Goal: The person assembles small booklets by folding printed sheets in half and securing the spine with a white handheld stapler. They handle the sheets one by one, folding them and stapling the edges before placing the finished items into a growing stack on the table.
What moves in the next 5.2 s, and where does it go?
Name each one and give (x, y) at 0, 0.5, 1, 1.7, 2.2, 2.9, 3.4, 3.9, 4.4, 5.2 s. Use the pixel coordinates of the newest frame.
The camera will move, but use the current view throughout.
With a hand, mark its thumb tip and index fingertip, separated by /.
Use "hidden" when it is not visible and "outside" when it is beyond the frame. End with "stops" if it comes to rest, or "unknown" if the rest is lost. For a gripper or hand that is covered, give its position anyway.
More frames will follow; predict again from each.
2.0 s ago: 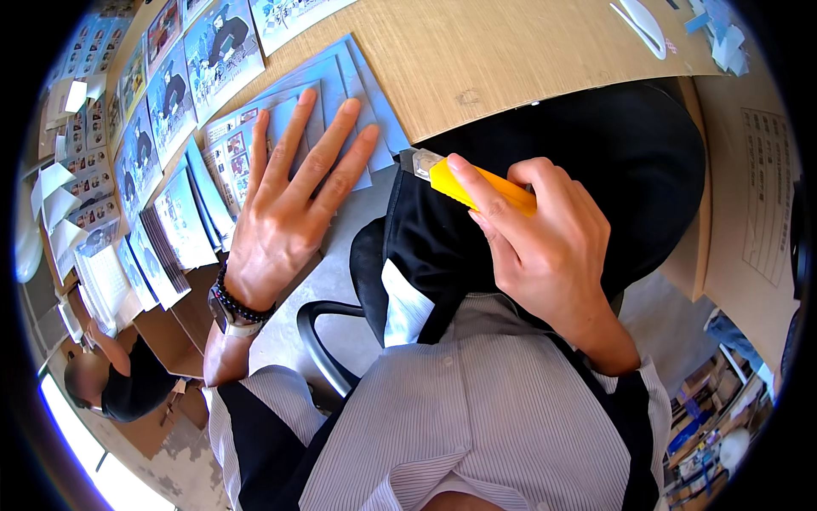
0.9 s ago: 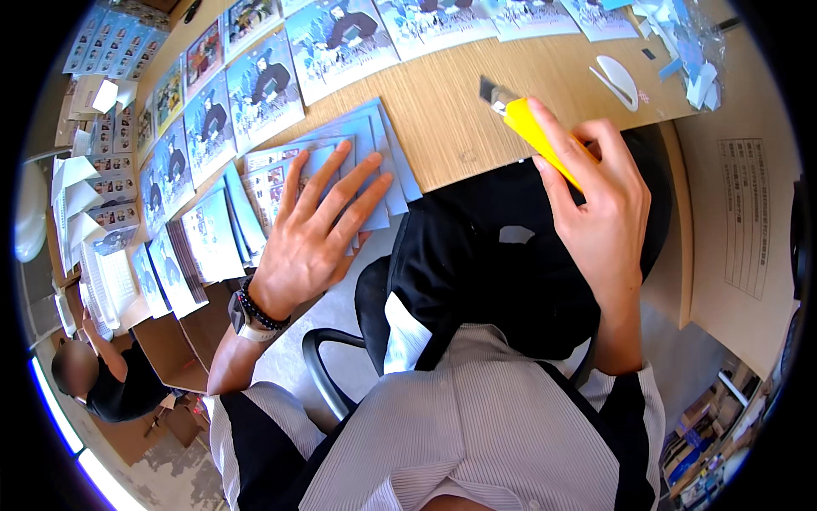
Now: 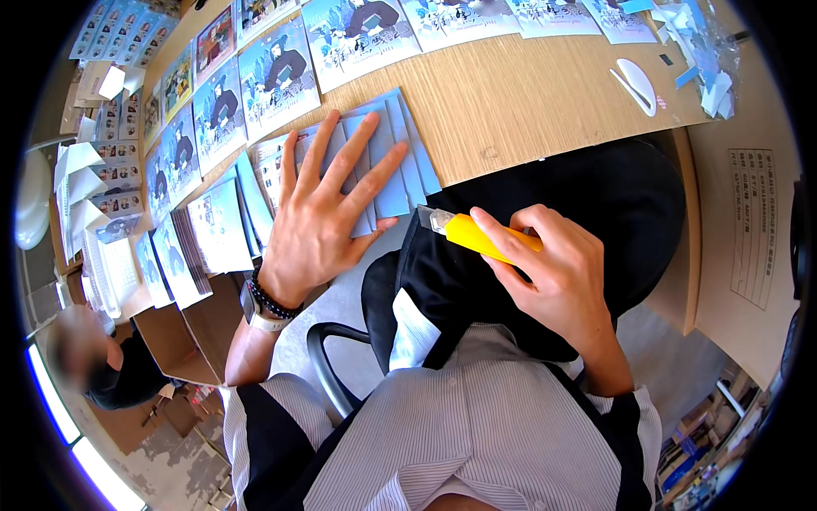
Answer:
yellow utility knife: (483, 238) (483, 238) (482, 238) (482, 235) (490, 229) (573, 122) (556, 92) (568, 96) (577, 98) (577, 98)
blue printed envelope: hidden hidden hidden hidden hidden (218, 229) (218, 229) (218, 229) (242, 219) (291, 194)
right hand: (499, 250)/(481, 210) (498, 256)/(482, 213) (493, 256)/(482, 213) (494, 255)/(483, 213) (504, 248)/(488, 205) (580, 152)/(584, 97) (573, 113)/(567, 70) (571, 126)/(551, 78) (465, 191)/(434, 139) (404, 204)/(371, 164)

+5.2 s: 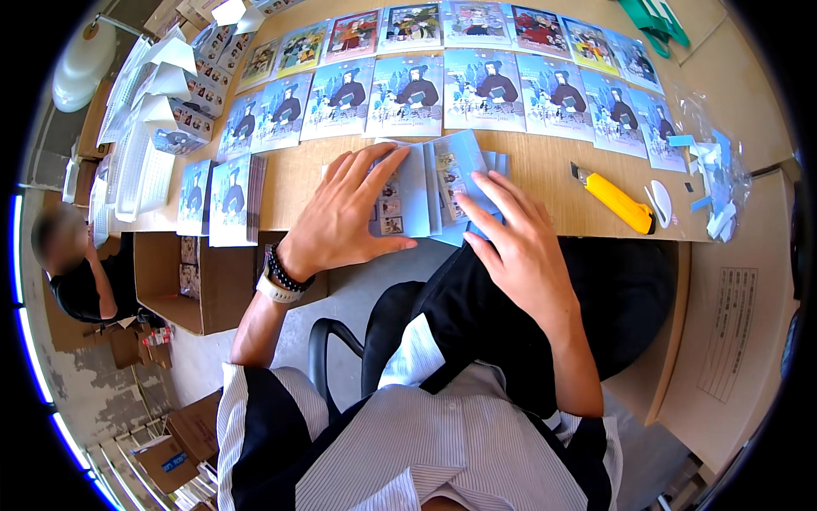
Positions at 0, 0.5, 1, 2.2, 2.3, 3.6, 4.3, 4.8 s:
white letter opener: (660, 202) (660, 202) (660, 202) (582, 342) (580, 342) (581, 317) (556, 315) (548, 303)
blue printed envelope: (393, 192) (433, 209) (479, 263) (485, 274) (488, 277) (516, 306) (506, 345) (511, 345)
left hand: (407, 245)/(405, 147) (446, 282)/(437, 145) (468, 367)/(491, 195) (499, 342)/(467, 205) (500, 341)/(471, 208) (508, 352)/(493, 227) (498, 366)/(504, 335) (511, 362)/(512, 341)
right hand: (475, 236)/(467, 196) (450, 281)/(469, 192) (491, 350)/(534, 263) (578, 338)/(593, 300) (571, 341)/(586, 303) (581, 320)/(586, 288) (557, 318)/(567, 316) (553, 298)/(561, 296)

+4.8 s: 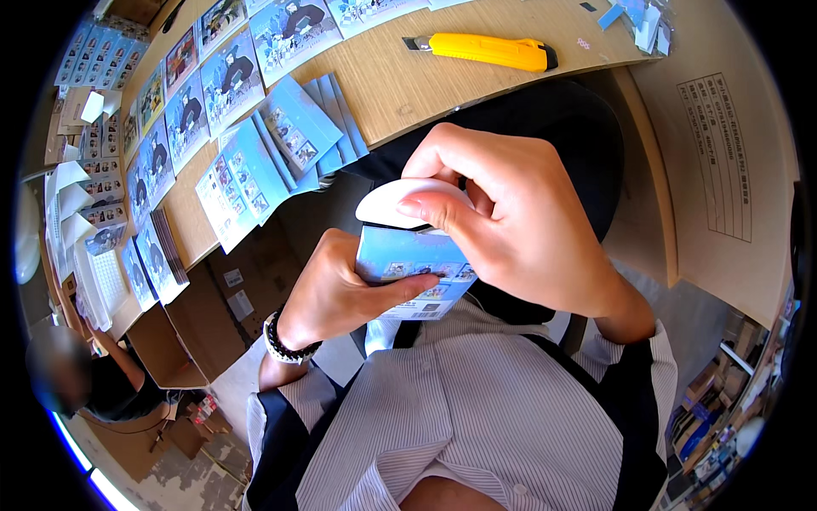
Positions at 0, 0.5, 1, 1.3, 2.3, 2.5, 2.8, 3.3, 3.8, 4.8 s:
white letter opener: (406, 207) (454, 213) (474, 72) (526, 47) (389, 158) (356, 179) (337, 210) (349, 206) (350, 181) (387, 206)
blue printed envelope: (416, 271) (434, 279) (352, 150) (387, 92) (418, 76) stops
blue printed envelope: (243, 184) (243, 184) hidden hidden (252, 182) (244, 186) (266, 184) (280, 183) (305, 194) (396, 278)
left hand: (432, 289)/(425, 264) (431, 297)/(412, 282) (364, 164)/(341, 107) (424, 86)/(400, 43) (275, 226)/(220, 142) (278, 228)/(210, 137) (311, 242)/(228, 132) (329, 241)/(237, 131) (354, 246)/(259, 142) (387, 298)/(379, 275)
right hand: (410, 198)/(424, 190) (463, 209)/(473, 196) (481, 66)/(488, 59) (524, 45)/(528, 40) (413, 158)/(427, 150) (387, 180)/(396, 170) (375, 208)/(386, 192) (387, 211)/(394, 197) (374, 184)/(385, 174) (407, 205)/(426, 200)

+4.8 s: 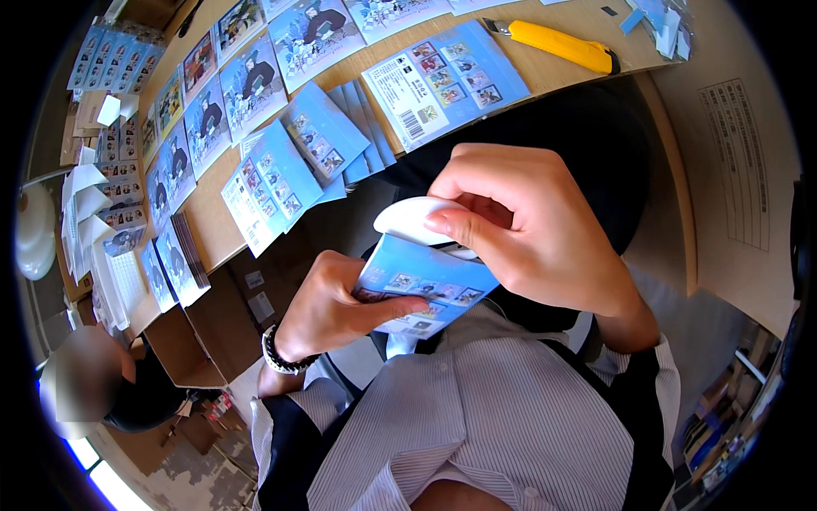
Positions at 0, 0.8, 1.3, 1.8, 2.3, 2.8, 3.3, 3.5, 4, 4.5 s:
white letter opener: (421, 222) (544, 206) (554, 187) (494, 197) (417, 216) (422, 225) (408, 172) (408, 160) (441, 148) (465, 152)
blue printed envelope: (421, 286) (410, 229) (453, 80) stops
blue printed envelope: (271, 187) (271, 187) (271, 187) (284, 178) (300, 191) (306, 193) (370, 215) (386, 216) (405, 213) (415, 214)
left hand: (413, 307)/(405, 284) (399, 263)/(392, 238) (437, 65)/(420, 3) (309, 222)/(260, 137) (354, 257)/(264, 134) (364, 257)/(276, 138) (404, 266)/(345, 162) (414, 269)/(355, 166) (418, 270)/(374, 168) (418, 274)/(400, 173)
right hand: (437, 217)/(456, 213) (557, 207)/(562, 204) (562, 183)/(569, 186) (502, 192)/(511, 194) (435, 219)/(437, 193) (436, 223)/(439, 203) (418, 179)/(429, 172) (424, 164)/(427, 160) (456, 144)/(455, 143) (477, 139)/(481, 136)

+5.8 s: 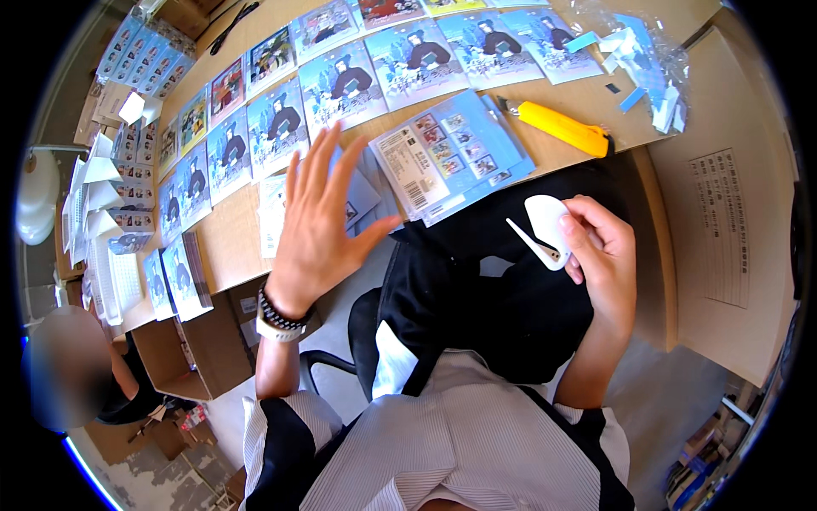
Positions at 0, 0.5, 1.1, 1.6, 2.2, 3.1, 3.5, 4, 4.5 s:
white letter opener: (545, 230) (491, 241) (449, 257) (453, 269) (460, 269) (500, 306) (505, 314) (513, 318) (502, 313)
blue printed envelope: (352, 194) (343, 198) (336, 228) (340, 236) (401, 258) (386, 264) (391, 268) stops
left hand: (392, 222)/(364, 137) (363, 232)/(329, 146) (377, 273)/(314, 175) (384, 281)/(318, 186) (437, 328)/(386, 185) (437, 317)/(374, 202) (444, 324)/(379, 209) (446, 326)/(380, 210) (441, 326)/(367, 206)
right hand: (561, 216)/(553, 218) (505, 230)/(501, 233) (461, 249)/(462, 241) (471, 262)/(476, 254) (480, 245)/(451, 256) (523, 295)/(509, 299) (535, 302)/(521, 307) (536, 309)/(524, 311) (529, 304)/(515, 304)

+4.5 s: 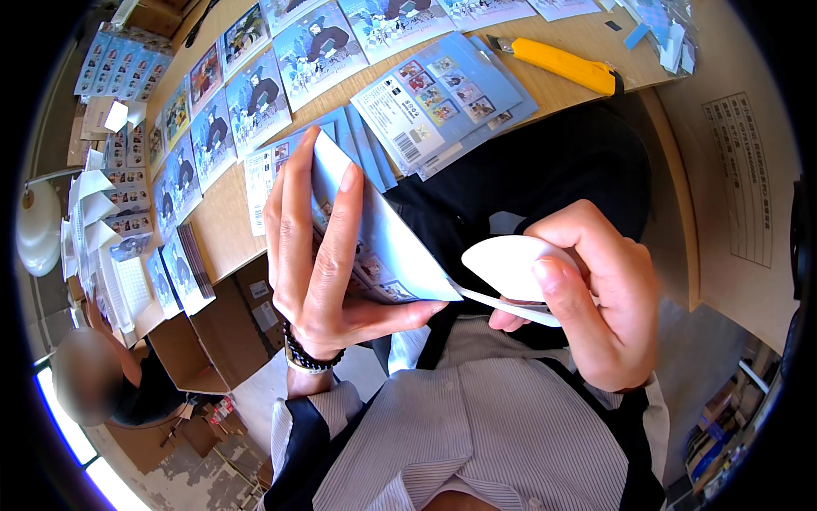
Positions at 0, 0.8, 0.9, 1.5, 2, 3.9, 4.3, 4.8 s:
white letter opener: (511, 275) (475, 227) (494, 242) (477, 230) (474, 263) (573, 235) (558, 228) (525, 242)
blue printed envelope: (378, 234) (422, 243) (429, 249) (438, 247) (433, 292) (444, 81) (433, 90) (433, 90)
blue printed envelope: (283, 180) (283, 180) (283, 180) (283, 180) (283, 180) (283, 180) (303, 182) (281, 187)
left hand: (445, 294)/(338, 163) (478, 291)/(384, 172) (478, 299)/(393, 175) (455, 274)/(400, 166) (428, 329)/(429, 290) (442, 102)/(415, 29) (344, 238)/(314, 128) (330, 237)/(262, 125)
right hand: (542, 261)/(526, 262) (484, 218)/(492, 214) (475, 238)/(487, 228) (480, 223)/(484, 223) (476, 270)/(477, 262) (569, 210)/(564, 217) (553, 203)/(552, 213) (515, 222)/(518, 225)

